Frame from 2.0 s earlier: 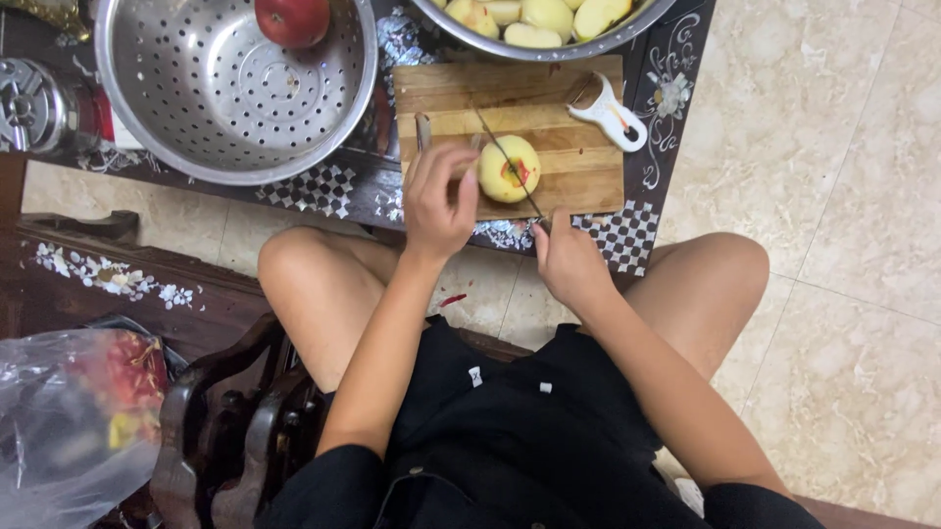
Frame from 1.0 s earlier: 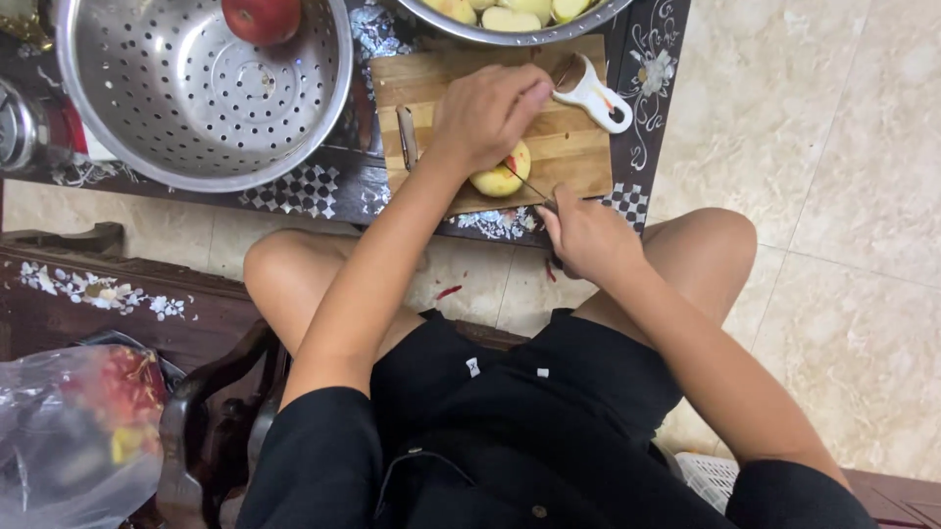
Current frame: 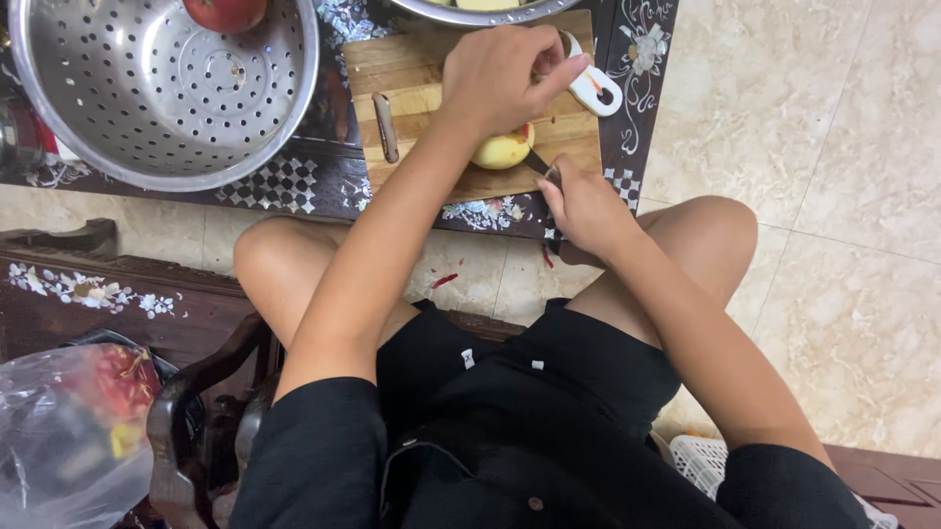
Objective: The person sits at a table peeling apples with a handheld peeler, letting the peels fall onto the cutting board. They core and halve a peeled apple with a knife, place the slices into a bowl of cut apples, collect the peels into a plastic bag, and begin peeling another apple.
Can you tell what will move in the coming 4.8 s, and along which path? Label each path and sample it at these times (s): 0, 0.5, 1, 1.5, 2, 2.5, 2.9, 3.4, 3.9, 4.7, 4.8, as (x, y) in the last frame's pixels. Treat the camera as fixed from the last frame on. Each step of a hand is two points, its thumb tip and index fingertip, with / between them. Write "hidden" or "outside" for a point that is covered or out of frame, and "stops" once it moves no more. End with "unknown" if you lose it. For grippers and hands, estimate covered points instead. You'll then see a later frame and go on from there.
kitchen knife with wooden handle: (532, 160) (504, 141) (493, 150) (484, 166) (481, 158) (483, 151) (501, 170) (669, 179) (756, 271) (672, 248) (675, 242)
peeled apple: (501, 140) (493, 131) (524, 64) stops
peeled apple half: hidden hidden (467, 190) hidden hidden hidden hidden hidden (709, 329) (537, 379) (544, 381)
left hand: (587, 62)/(548, 69) (346, 156)/(350, 125) (464, 187)/(458, 144) (476, 202)/(470, 167) (523, 322)/(510, 312) (552, 327)/(553, 308) (552, 282)/(557, 281) (630, 303)/(638, 267) (761, 288)/(718, 291) (665, 271)/(638, 277) (668, 264)/(639, 270)
right hand: (542, 180)/(561, 174) (533, 206)/(554, 200) (520, 206)/(540, 201) (504, 208)/(518, 208) (509, 201)/(514, 181) (516, 199)/(524, 188) (531, 211)/(538, 204) (659, 237)/(645, 221) (680, 317)/(670, 316) (521, 399)/(522, 391) (525, 400)/(532, 390)

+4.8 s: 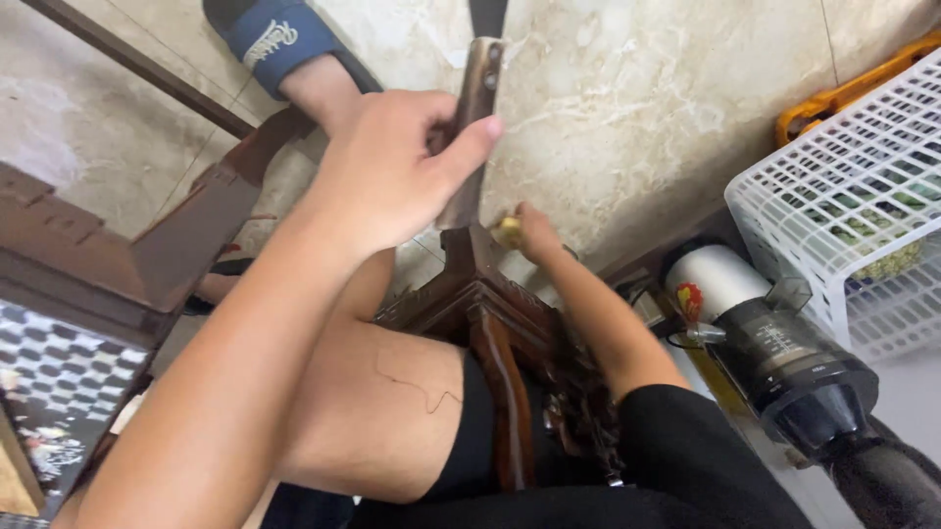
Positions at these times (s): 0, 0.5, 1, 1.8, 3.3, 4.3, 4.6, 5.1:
kitchen knife with wooden handle: (485, 32) outside outside outside outside outside outside outside
peeled apple half: (509, 229) (676, 403) outside outside outside outside outside outside
left hand: (493, 128)/(457, 163) outside outside outside outside outside outside outside
right hand: (513, 231)/(515, 212) (662, 178)/(604, 206) outside outside outside outside outside outside

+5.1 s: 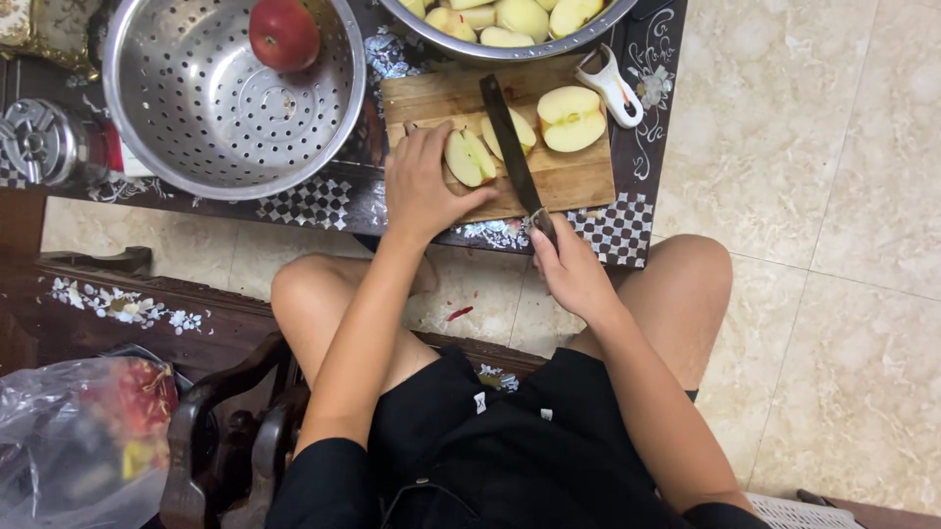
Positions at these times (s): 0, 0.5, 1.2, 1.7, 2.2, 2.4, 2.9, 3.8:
kitchen knife with wooden handle: (519, 173) (566, 179) (579, 165) (632, 145) (608, 146) (588, 154) (556, 183) (548, 204)
peeled apple: (570, 119) (570, 119) (570, 119) (570, 119) (544, 134) (532, 161) (529, 163) (521, 190)
peeled apple half: (469, 157) outside hidden hidden hidden hidden hidden hidden
left hand: (492, 197)/(446, 125) (504, 58)/outside (513, 175)/(492, 113) (551, 128)/(555, 96) (562, 168)/(534, 88) (548, 199)/(506, 127) (537, 205)/(501, 147) (599, 149)/(590, 124)
right hand: (534, 234)/(535, 237) (560, 237)/(553, 234) (564, 228)/(555, 223) (598, 207)/(583, 202) (580, 203)/(568, 207) (565, 209)/(556, 214) (567, 241)/(573, 228) (552, 249)/(569, 239)

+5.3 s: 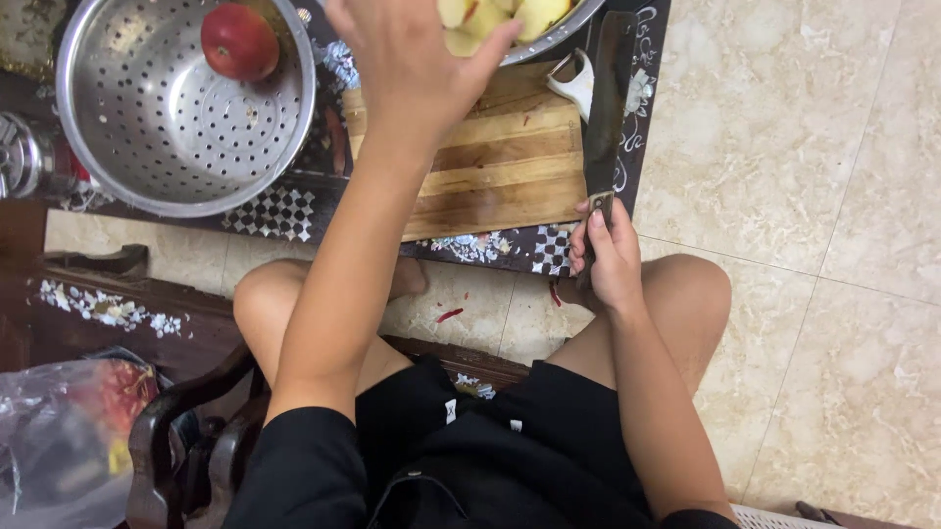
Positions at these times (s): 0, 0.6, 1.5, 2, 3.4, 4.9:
kitchen knife with wooden handle: (603, 150) (544, 168) (504, 143) stops
strip of red apple peel: (335, 140) (335, 140) (321, 172) (329, 170) hidden hidden
thin strip of apple peel: (388, 156) (388, 156) (388, 156) (408, 189) (280, 317) hidden
right hand: (595, 212)/(580, 210) (553, 228)/(546, 223) (412, 173)/(405, 140) (408, 163)/(411, 156) (277, 320)/(273, 307) (239, 394)/(208, 387)

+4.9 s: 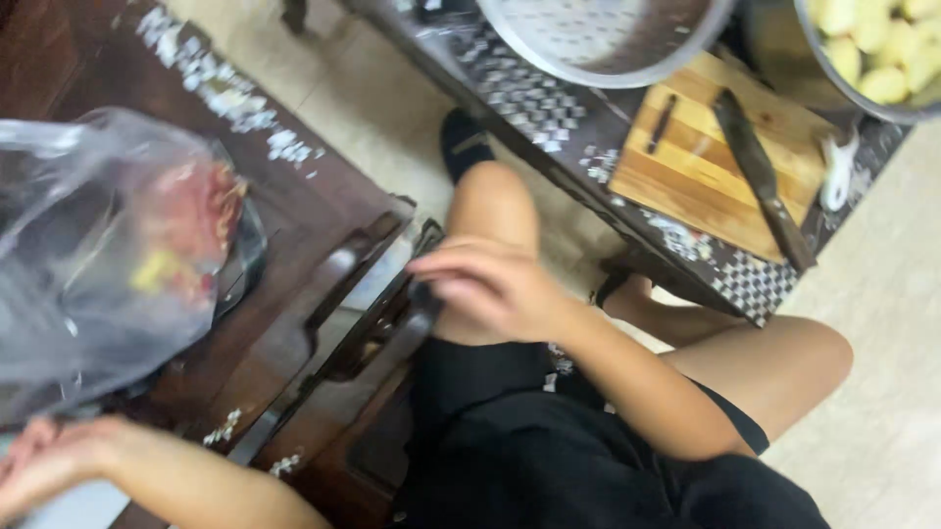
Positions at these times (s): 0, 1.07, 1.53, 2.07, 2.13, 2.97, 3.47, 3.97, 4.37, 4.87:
white handheld peeler: (838, 168) (838, 168) (838, 168) (838, 168) (838, 168) (838, 168) (838, 168) (838, 168) (840, 171) (782, 178)
red apple: hidden outside outside (680, 256) (637, 269) (222, 463) (177, 462) (518, 239) (800, 134) (769, 174)
right hand: (443, 291)/(418, 267) (744, 203)/(773, 178) (756, 196)/(786, 173) (657, 200)/(696, 170) (637, 204)/(662, 181) (171, 210)/(145, 199) (158, 268)/(117, 260) (545, 246)/(533, 220) (787, 207)/(811, 188) (748, 199)/(788, 182)

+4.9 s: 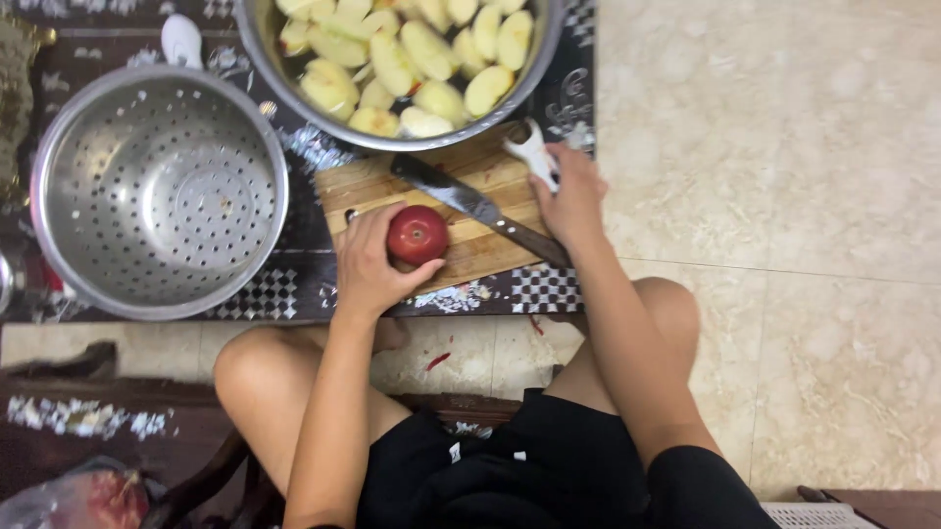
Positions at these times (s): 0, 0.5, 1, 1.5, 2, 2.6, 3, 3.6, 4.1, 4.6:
white handheld peeler: (534, 154) (534, 133) (441, 133) (446, 252) (429, 262) (414, 267) (420, 274) (464, 209) (444, 245) (430, 251)
red apple: (418, 237) (481, 203) (350, 179) (387, 262) (380, 258) (358, 236) (331, 212) (368, 258) (374, 254) (379, 255)
left hand: (441, 265)/(406, 205) (498, 231)/(471, 162) (298, 182)/(353, 149) (372, 275)/(381, 221) (357, 251)/(371, 222) (310, 241)/(349, 211) (270, 223)/(310, 187) (314, 250)/(388, 227) (353, 270)/(374, 213) (375, 270)/(374, 218)
right hand: (533, 183)/(551, 146) (557, 164)/(544, 134) (464, 171)/(441, 133) (432, 270)/(421, 208) (416, 281)/(413, 222) (407, 288)/(407, 228) (415, 293)/(416, 236) (440, 237)/(452, 211) (431, 265)/(423, 204) (415, 275)/(411, 212)

